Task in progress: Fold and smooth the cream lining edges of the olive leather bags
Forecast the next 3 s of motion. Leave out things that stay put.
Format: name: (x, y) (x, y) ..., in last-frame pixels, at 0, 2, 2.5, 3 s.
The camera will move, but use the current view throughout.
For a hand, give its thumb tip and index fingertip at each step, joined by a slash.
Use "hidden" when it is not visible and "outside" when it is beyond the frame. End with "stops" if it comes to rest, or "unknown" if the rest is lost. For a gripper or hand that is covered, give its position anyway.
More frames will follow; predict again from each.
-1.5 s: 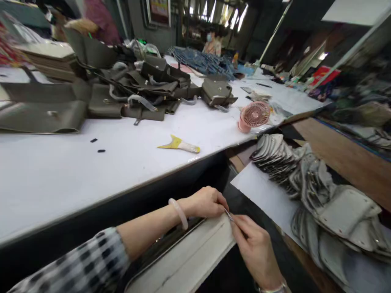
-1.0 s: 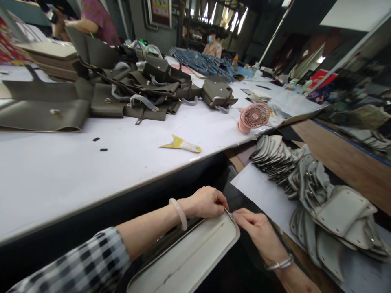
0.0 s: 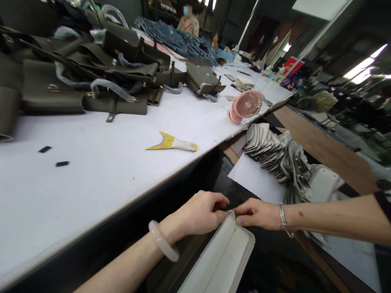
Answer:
olive leather bag with cream lining: (214, 265) (224, 253) (220, 249) (221, 275)
left hand: (226, 214)/(231, 208) (223, 241)/(227, 221) (220, 238)/(224, 222) (233, 244)/(234, 240)

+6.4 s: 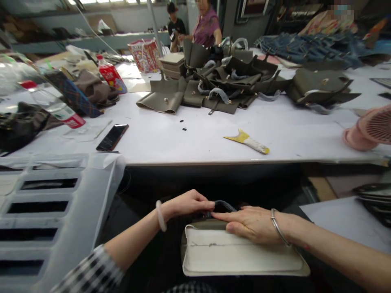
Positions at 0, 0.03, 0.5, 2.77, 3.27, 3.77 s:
olive leather bag with cream lining: (241, 248) (241, 248) (239, 249) (235, 243) (231, 253) (231, 253)
left hand: (216, 206)/(212, 217) (217, 210)/(212, 221) (216, 229)/(211, 239) (269, 254)/(264, 265) (268, 257)/(264, 266) (245, 264)/(248, 274)
right hand: (226, 226)/(212, 213) (230, 226)/(215, 213) (258, 229)/(241, 218) unknown

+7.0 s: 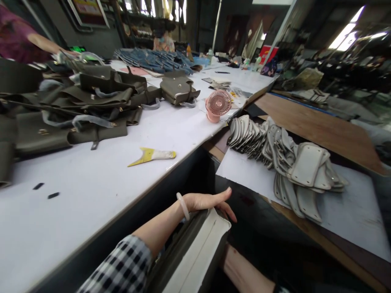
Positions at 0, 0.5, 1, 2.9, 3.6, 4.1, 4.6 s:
olive leather bag with cream lining: (192, 260) (196, 240) (188, 262) (199, 240) (195, 243) (199, 246) (202, 241)
yellow scraper with taped handle: (153, 155) (153, 155) (151, 155) hidden hidden (271, 231) (243, 237)
left hand: (230, 187)/(236, 224) (232, 198)/(226, 228) (222, 229)/(230, 223) (226, 187)/(239, 220) (223, 192)/(230, 229) (223, 228)/(229, 228) (223, 225)/(229, 226)

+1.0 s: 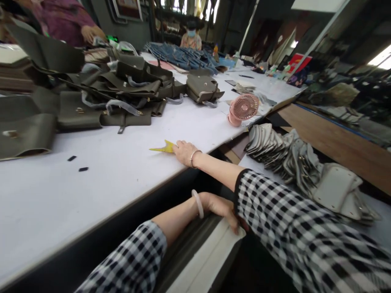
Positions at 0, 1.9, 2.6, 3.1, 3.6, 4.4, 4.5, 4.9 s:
olive leather bag with cream lining: (202, 262) (217, 243) (212, 245) (215, 249) (219, 244) (215, 242) (214, 242) (212, 244)
yellow scraper with taped handle: (172, 148) hidden hidden (290, 251) (260, 250) (252, 253) (250, 253) (242, 254)
left hand: (240, 237)/(248, 233) (250, 195)/(258, 232) (247, 200)/(247, 239) (242, 237)/(245, 237) (242, 233)/(246, 236) (241, 229)/(243, 233) stops

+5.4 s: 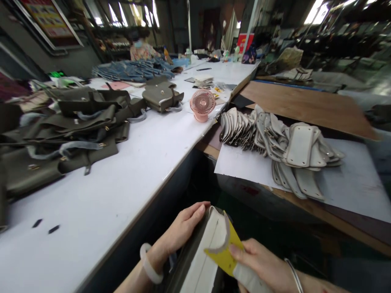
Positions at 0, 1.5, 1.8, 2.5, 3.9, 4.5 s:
olive leather bag with cream lining: (200, 260) (211, 254) (209, 264) (204, 268) (208, 279) (202, 284)
yellow scraper with taped handle: (233, 259) hidden hidden (224, 191) (222, 202) (236, 206)
left hand: (206, 206)/(213, 204) (209, 210)/(214, 217) (209, 212)/(213, 222) (207, 213)/(192, 194) (208, 213)/(211, 218) (203, 211)/(209, 211)

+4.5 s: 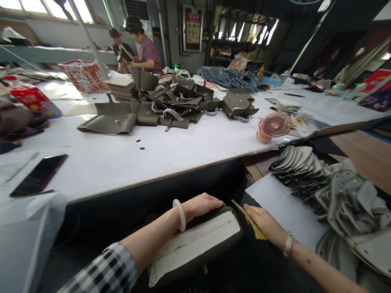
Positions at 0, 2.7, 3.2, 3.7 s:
olive leather bag with cream lining: (195, 247) hidden (207, 235) (182, 243)
yellow scraper with taped handle: (255, 225) (155, 223) (153, 225) (150, 226)
right hand: (244, 204)/(245, 221) (130, 257)/(151, 234) (131, 259)/(150, 236) (130, 258)/(147, 237)

